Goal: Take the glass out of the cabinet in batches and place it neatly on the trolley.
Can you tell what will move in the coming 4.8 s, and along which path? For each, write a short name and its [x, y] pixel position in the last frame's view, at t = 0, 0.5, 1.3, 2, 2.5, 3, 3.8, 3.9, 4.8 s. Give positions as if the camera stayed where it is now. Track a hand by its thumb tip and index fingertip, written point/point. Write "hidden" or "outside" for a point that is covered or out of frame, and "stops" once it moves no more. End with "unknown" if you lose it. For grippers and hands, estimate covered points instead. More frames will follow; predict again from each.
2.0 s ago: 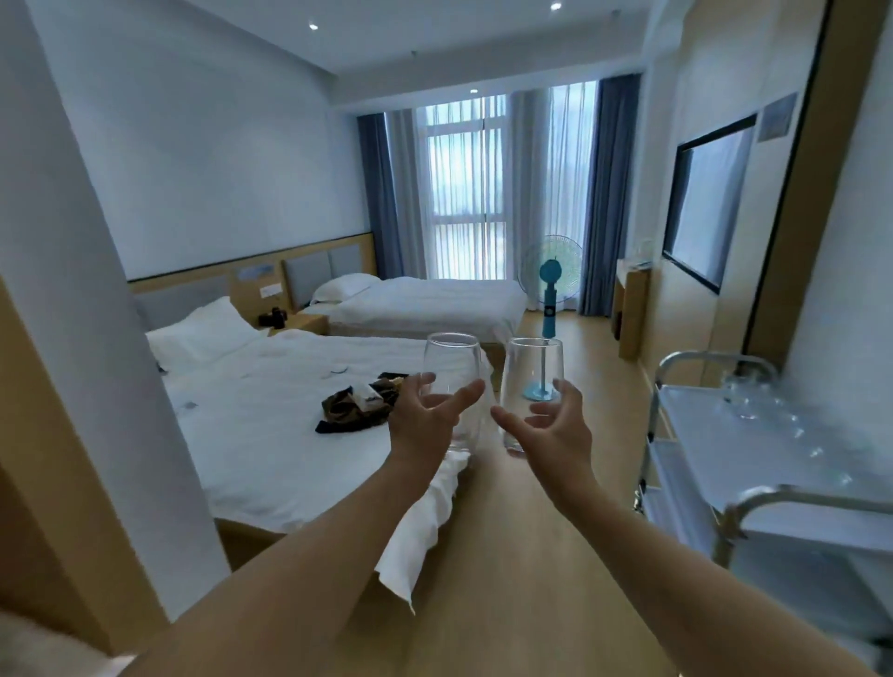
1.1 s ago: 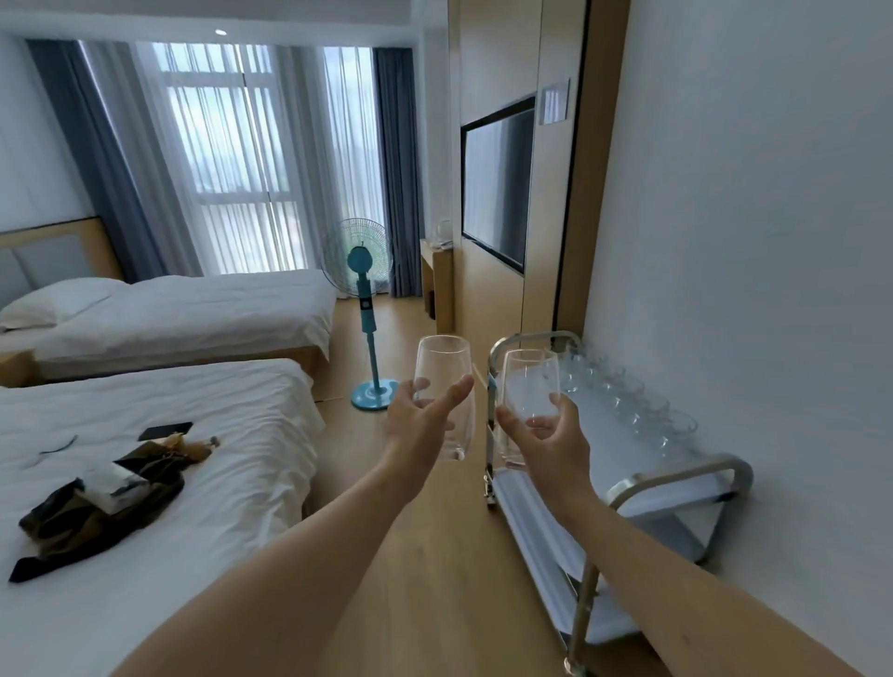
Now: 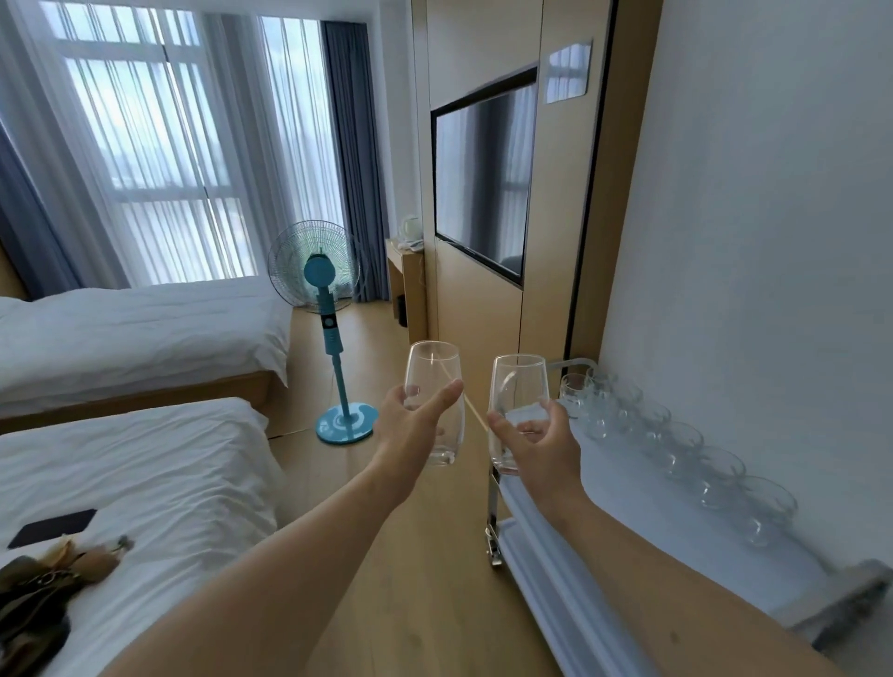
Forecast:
tall clear glass: [434, 402] [457, 350] [456, 345] [463, 433] [482, 468] [493, 493] [531, 478] [533, 477] [605, 545]
tall clear glass: [519, 412] [520, 358] [488, 346] [491, 441] [512, 486] [517, 497] [514, 487] [515, 485] [563, 545]
left hand: [458, 381]/[423, 383] [476, 331]/[450, 341] [466, 331]/[460, 347] [477, 426]/[465, 442] [495, 465]/[482, 476] [503, 489]/[498, 503] [537, 478]/[538, 474] [539, 478]/[539, 472] [605, 564]/[613, 533]
right hand: [495, 410]/[539, 391] [502, 354]/[532, 349] [482, 351]/[522, 365] [481, 454]/[516, 473] [500, 487]/[524, 504] [517, 509]/[538, 523] [543, 502]/[574, 510] [542, 500]/[573, 507] [608, 576]/[650, 590]

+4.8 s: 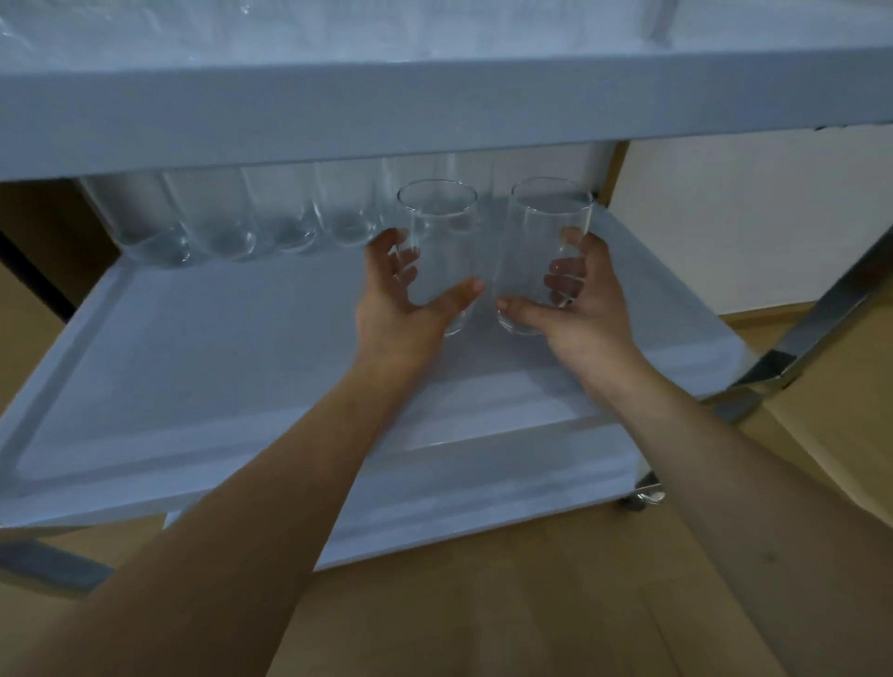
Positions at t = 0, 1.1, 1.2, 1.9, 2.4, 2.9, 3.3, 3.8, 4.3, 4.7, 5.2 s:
tall clear glass: [440, 255] [446, 235] [449, 236] [533, 226] [583, 181] [582, 168] [582, 168] [574, 190] hidden hidden hidden
tall clear glass: [541, 255] [519, 180] [522, 179] [522, 179] [522, 179] [522, 179] [522, 179] [522, 179] hidden hidden hidden
left hand: [482, 283]/[411, 234] [479, 294]/[417, 225] [480, 294]/[416, 230] [499, 313]/[454, 236] [518, 325]/[492, 293] [518, 324]/[493, 298] [518, 323]/[494, 295] [516, 322]/[487, 306] [530, 316]/[494, 292] [594, 369]/[526, 327] unknown
right hand: [495, 300]/[557, 231] [500, 194]/[553, 167] [511, 192]/[573, 170] [492, 243]/[545, 190] [553, 186]/[606, 167] [558, 175]/[602, 162] [560, 174]/[596, 161] [557, 229]/[598, 206] [574, 329]/[606, 301] [644, 372]/[672, 332] unknown

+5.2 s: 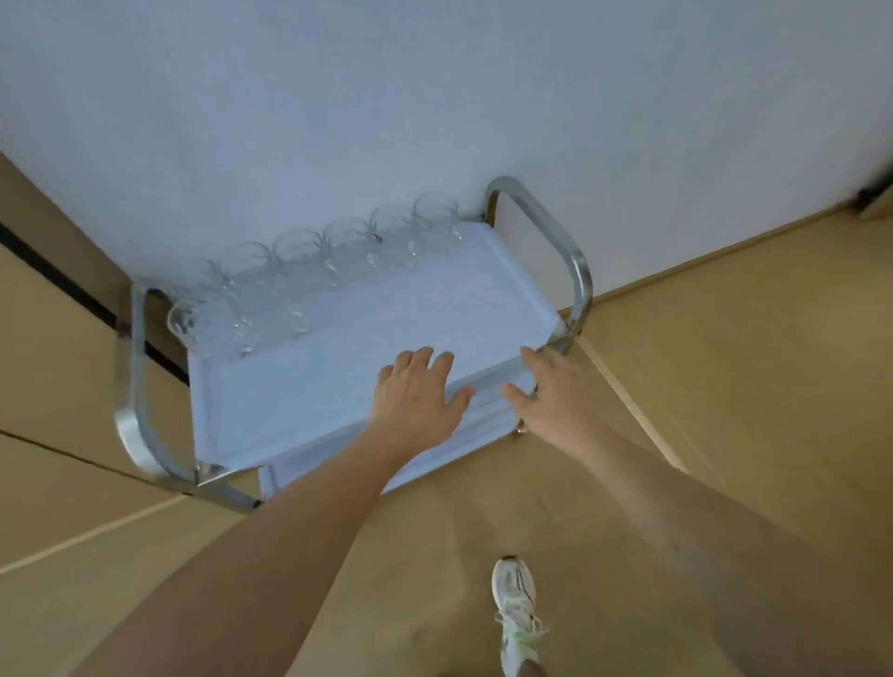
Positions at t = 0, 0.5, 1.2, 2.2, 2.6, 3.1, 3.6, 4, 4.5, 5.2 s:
left hand: [467, 383]/[445, 350] [639, 102]/[605, 41] outside outside outside outside outside outside outside outside
right hand: [502, 380]/[526, 346] [662, 154]/[704, 93] outside outside outside outside outside outside outside outside

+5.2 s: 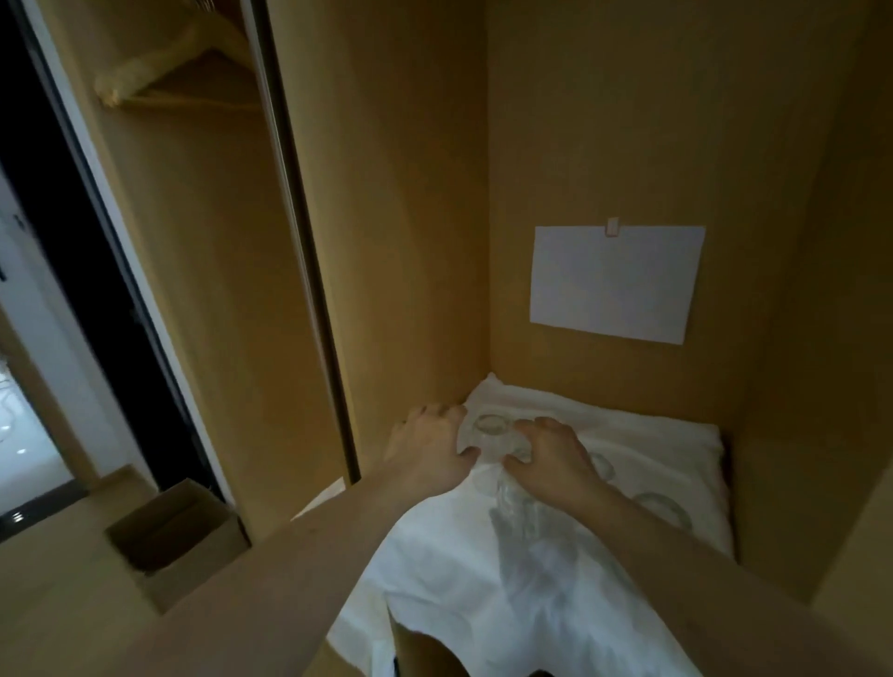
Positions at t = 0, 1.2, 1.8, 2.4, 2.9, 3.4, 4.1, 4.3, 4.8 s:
tall clear glass: [491, 444] [492, 448] [489, 382] [520, 310] [510, 316] [490, 318] [602, 430] [806, 573] hidden
dimpled glass mug with handle: [520, 505] [520, 492] [512, 437] [583, 315] [595, 344] [549, 356] [776, 618] outside hidden
left hand: [477, 445]/[462, 421] [490, 465]/[522, 421] [497, 400]/[506, 356] [541, 301]/[501, 303] [530, 321]/[505, 323] [505, 326]/[518, 323] [605, 473]/[663, 434] outside unknown
right hand: [500, 454]/[509, 438] [508, 504]/[517, 457] [502, 443]/[516, 397] [598, 307]/[597, 308] [622, 330]/[609, 340] [555, 356]/[557, 354] [776, 597]/[793, 566] outside unknown

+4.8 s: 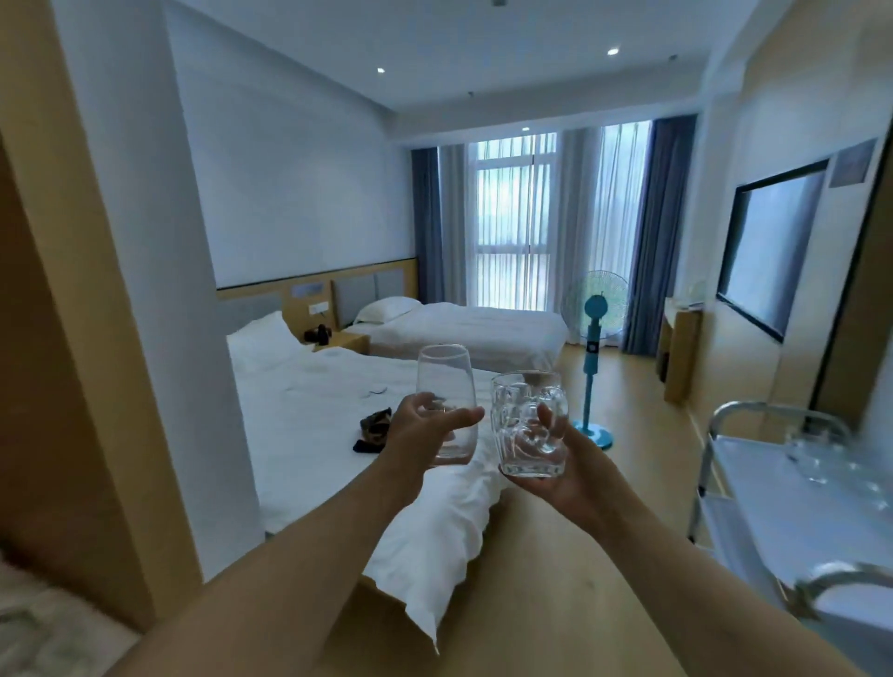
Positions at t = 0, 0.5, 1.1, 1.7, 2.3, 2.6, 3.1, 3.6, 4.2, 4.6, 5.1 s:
tall clear glass: [446, 403] [559, 384] [586, 340] [620, 340] [682, 341] [698, 345] [722, 346] [736, 371] [774, 413] [785, 432] [793, 439]
dimpled glass mug with handle: [529, 424] [636, 404] [643, 358] [669, 359] [745, 371] [758, 375] [774, 383] [778, 413] [831, 462] [829, 474] [840, 487]
left hand: [482, 412]/[446, 398] [595, 394]/[551, 378] [609, 346]/[584, 337] [636, 345]/[619, 337] [700, 345]/[681, 339] [714, 349]/[696, 345] [731, 349]/[724, 348] [743, 365]/[741, 378] [779, 419]/[777, 414] [786, 442]/[784, 430] [790, 450]/[790, 436]
right hand: [539, 421]/[515, 413] [651, 399]/[630, 392] [640, 343]/[635, 345] [660, 344]/[658, 349] [736, 349]/[735, 362] [746, 351]/[748, 365] [762, 362]/[759, 367] [756, 385]/[771, 400] [796, 435]/[830, 452] [799, 451]/[838, 465] [805, 464]/[852, 481]

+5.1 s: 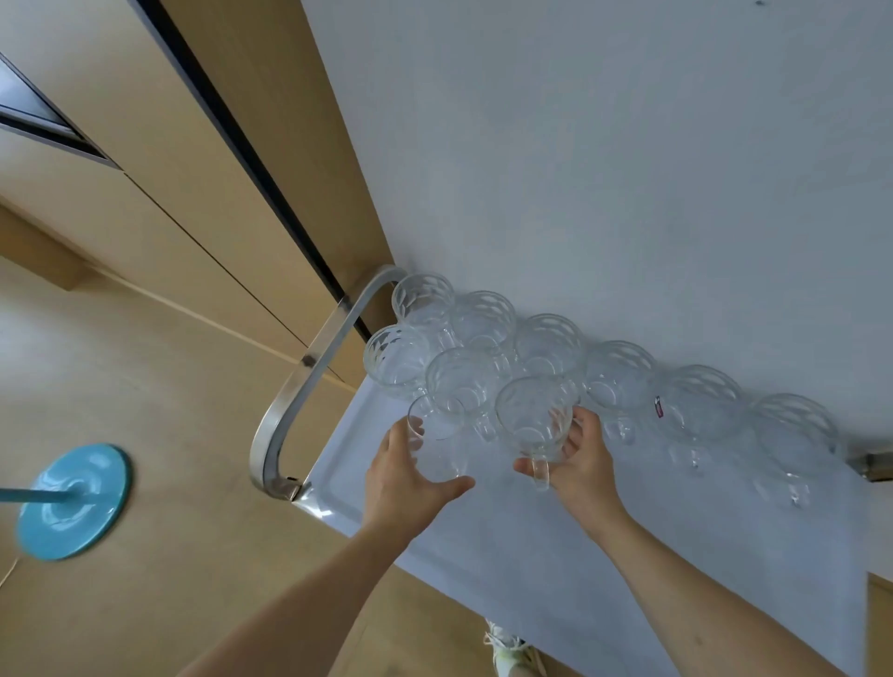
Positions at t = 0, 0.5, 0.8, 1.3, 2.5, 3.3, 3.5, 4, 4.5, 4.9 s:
tall clear glass: [440, 437] [428, 447] [416, 461] [422, 461] [356, 617] [442, 577] [456, 542] [468, 521] [527, 553] [570, 589]
dimpled glass mug with handle: [536, 423] [534, 419] [538, 415] [535, 412] [534, 397] stops
left hand: [476, 480]/[425, 429] [464, 490]/[416, 440] [445, 512]/[404, 453] [449, 515]/[409, 452] outside/[342, 610] [460, 622]/[434, 564] [473, 582]/[446, 528] [484, 555]/[457, 505] [534, 592]/[517, 536] [564, 625]/[559, 554]
right hand: [510, 472]/[554, 415] [529, 464]/[545, 409] [533, 471]/[545, 420] [551, 454]/[550, 422] outside/[471, 646] [491, 609]/[513, 585] [503, 577]/[523, 555] [510, 556]/[527, 539] [535, 587]/[554, 566] [547, 611]/[594, 591]

